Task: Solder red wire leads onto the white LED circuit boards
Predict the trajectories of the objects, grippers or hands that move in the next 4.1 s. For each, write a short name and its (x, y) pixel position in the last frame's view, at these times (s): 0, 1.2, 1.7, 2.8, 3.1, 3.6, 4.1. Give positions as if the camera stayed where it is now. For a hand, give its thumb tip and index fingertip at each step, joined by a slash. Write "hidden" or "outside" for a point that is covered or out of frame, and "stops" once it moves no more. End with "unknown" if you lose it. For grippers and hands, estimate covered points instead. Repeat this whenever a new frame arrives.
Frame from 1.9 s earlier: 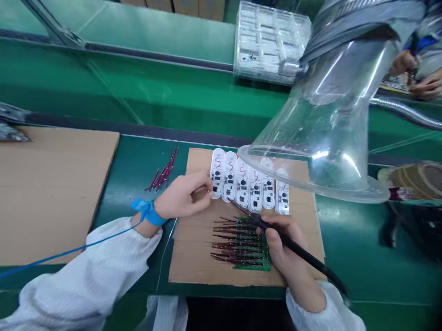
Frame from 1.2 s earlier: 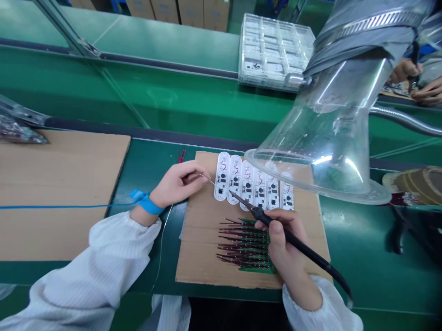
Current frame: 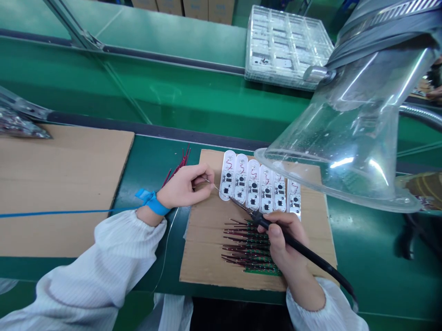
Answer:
black soldering iron: (276, 231) (284, 228) (349, 251) (364, 211) (351, 202) (358, 252) (370, 252)
thin silver solder wire: (211, 184) (209, 182) (200, 180) hidden hidden (164, 175) (169, 165)
cardboard sheet with handwriting: (257, 222) (257, 222) (264, 229) (259, 185) (253, 175) (260, 215) (266, 216)
green circuit panel with red leads: (254, 246) (254, 246) (254, 246) (259, 195) (254, 186) (259, 230) (259, 230)
row of six white LED boards: (260, 185) (260, 185) (260, 185) (323, 159) outside stops
left hand: (210, 186)/(209, 187) (208, 187)/(207, 187) (198, 175)/(191, 183) (204, 141)/(203, 152) (200, 136)/(199, 146) (172, 170)/(164, 166) (174, 166)/(166, 168)
right hand: (266, 223)/(265, 218) (279, 232)/(273, 218) (330, 244)/(329, 233) (343, 199)/(348, 187) (333, 186)/(340, 174) (334, 238)/(335, 226) (356, 241)/(343, 229)

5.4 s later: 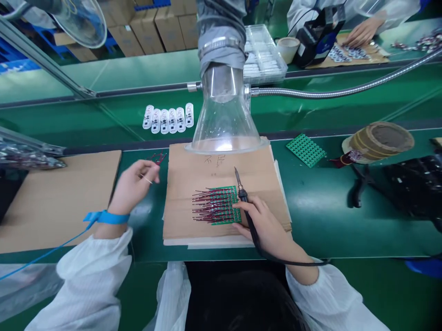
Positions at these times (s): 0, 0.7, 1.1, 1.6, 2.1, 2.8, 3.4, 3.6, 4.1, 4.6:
black soldering iron: (248, 212) (263, 203) (250, 210) (268, 204) (273, 208) (271, 211) (270, 208) (270, 208) (273, 207) (277, 200)
thin silver solder wire: (148, 180) (215, 208) (222, 218) (221, 205) (222, 206) (223, 205) (223, 205) (223, 205) (224, 205) (201, 192)
small bunch of red wire leads: (157, 163) (230, 193) (230, 206) (225, 192) hidden hidden hidden hidden hidden hidden
left hand: (160, 167)/(158, 170) (222, 193)/(216, 199) (229, 204)/(223, 211) (221, 192)/(217, 196) (221, 195)/(218, 198) (222, 194)/(218, 198) (222, 194)/(218, 199) (222, 194)/(217, 199) (221, 193)/(217, 198) (207, 176)/(203, 184)
right hand: (234, 220)/(230, 206) (249, 197)/(243, 195) (235, 206)/(229, 206) (254, 200)/(259, 190) (261, 202)/(262, 203) (256, 204)/(258, 206) (257, 202)/(258, 205) (257, 201)/(258, 204) (262, 200)/(262, 203) (268, 196)/(264, 191)

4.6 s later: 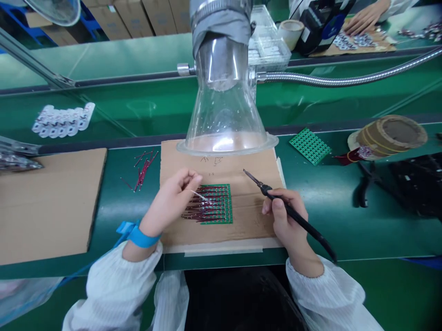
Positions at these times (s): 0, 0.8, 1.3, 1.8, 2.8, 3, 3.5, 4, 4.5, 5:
black soldering iron: (282, 203) (267, 208) (272, 209) (277, 210) (276, 219) (275, 218) (275, 217) (279, 215) (284, 211) (284, 213)
thin silver solder wire: (198, 195) (215, 214) (213, 217) (219, 214) (220, 215) (220, 215) (220, 214) (220, 214) (210, 208) (206, 217)
left hand: (204, 178)/(199, 186) (222, 200)/(218, 210) (218, 200)/(217, 207) (222, 199)/(217, 207) (221, 200)/(216, 207) (221, 200)/(216, 207) (221, 199)/(217, 207) (221, 199)/(217, 207) (211, 191)/(208, 202) (218, 201)/(216, 202)
right hand: (271, 198)/(267, 193) (254, 204)/(248, 201) (258, 204)/(252, 199) (264, 205)/(265, 201) (264, 209)/(262, 212) (265, 208)/(262, 211) (264, 208)/(261, 211) (271, 206)/(266, 209) (280, 201)/(272, 205) (279, 205)/(273, 205)

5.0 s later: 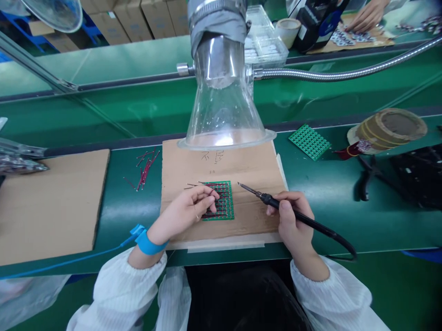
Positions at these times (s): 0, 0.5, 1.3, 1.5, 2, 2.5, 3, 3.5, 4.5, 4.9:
black soldering iron: (285, 208) (270, 213) (259, 215) (272, 208) (283, 211) (279, 219) (277, 218) (279, 216) (283, 211) (268, 210)
thin silver solder wire: (208, 213) (218, 231) (213, 232) (215, 222) (216, 214) (217, 215) (218, 215) (218, 214) (219, 214) (206, 219)
small bunch of red wire leads: (209, 187) (231, 202) (236, 215) (225, 203) hidden hidden hidden hidden hidden (226, 204)
left hand: (219, 197)/(217, 199) (239, 213)/(235, 215) (238, 217)/(234, 224) (229, 206)/(226, 213) (224, 201)/(220, 209) (223, 201)/(219, 210) (223, 202)/(219, 209) (223, 202)/(218, 209) (222, 201)/(218, 209) (227, 202)/(224, 207)
right hand: (280, 200)/(274, 200) (255, 210)/(248, 207) (240, 214)/(238, 215) (255, 204)/(251, 199) (271, 207)/(271, 204) (267, 211)/(264, 212) (264, 211)/(263, 212) (267, 209)/(266, 210) (278, 206)/(272, 205) (254, 207)/(247, 207)

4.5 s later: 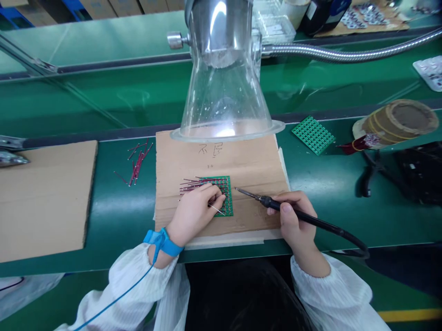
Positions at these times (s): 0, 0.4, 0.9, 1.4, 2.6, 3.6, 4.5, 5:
black soldering iron: (285, 208) (270, 207) (254, 211) (261, 211) (279, 219) (279, 218) (288, 215) (285, 220)
thin silver solder wire: (218, 210) (204, 216) (213, 234) (211, 227) (215, 213) (216, 213) (209, 223) (212, 221)
small bunch of red wire leads: hidden (225, 200) (236, 210) (234, 204) hidden hidden hidden hidden
left hand: (221, 196)/(216, 205) (226, 198)/(223, 203) (237, 213)/(235, 223) (230, 206)/(226, 213) (220, 202)/(215, 209) (220, 201)/(216, 208) (221, 210)/(222, 208) (221, 207)/(221, 211)
right hand: (280, 203)/(273, 202) (255, 204)/(248, 204) (238, 209)/(237, 214) (246, 210)/(243, 211) (266, 213)/(265, 214) (267, 212)/(266, 213) (281, 208)/(275, 209) (277, 212)/(272, 214)

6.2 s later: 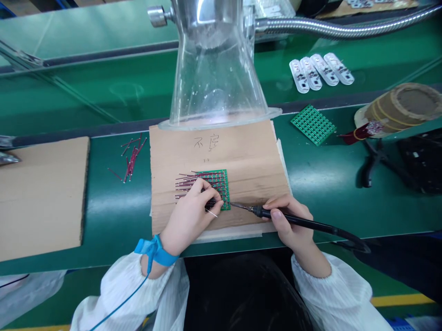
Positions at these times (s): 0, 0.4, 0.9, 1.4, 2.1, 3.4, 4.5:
black soldering iron: (280, 216) (281, 216) (279, 214) (283, 210) (242, 208) (284, 198) (275, 210)
thin silver solder wire: (212, 213) (213, 213) (213, 212) (213, 211) (117, 176) (208, 205) (210, 207)
green circuit panel with red leads: (213, 189) (213, 189) (213, 189) (213, 189) (213, 188) (208, 181) (208, 181)
left hand: (218, 201)/(217, 204) (217, 200)/(217, 204) (217, 200)/(217, 203) (218, 200)/(217, 203) (130, 168)/(126, 175) (215, 196)/(217, 200) (215, 195)/(213, 202)
right hand: (268, 208)/(264, 211) (271, 207)/(267, 210) (267, 206)/(264, 209) (279, 201)/(272, 203) (226, 214)/(228, 201) (272, 195)/(271, 191) (260, 204)/(259, 205)

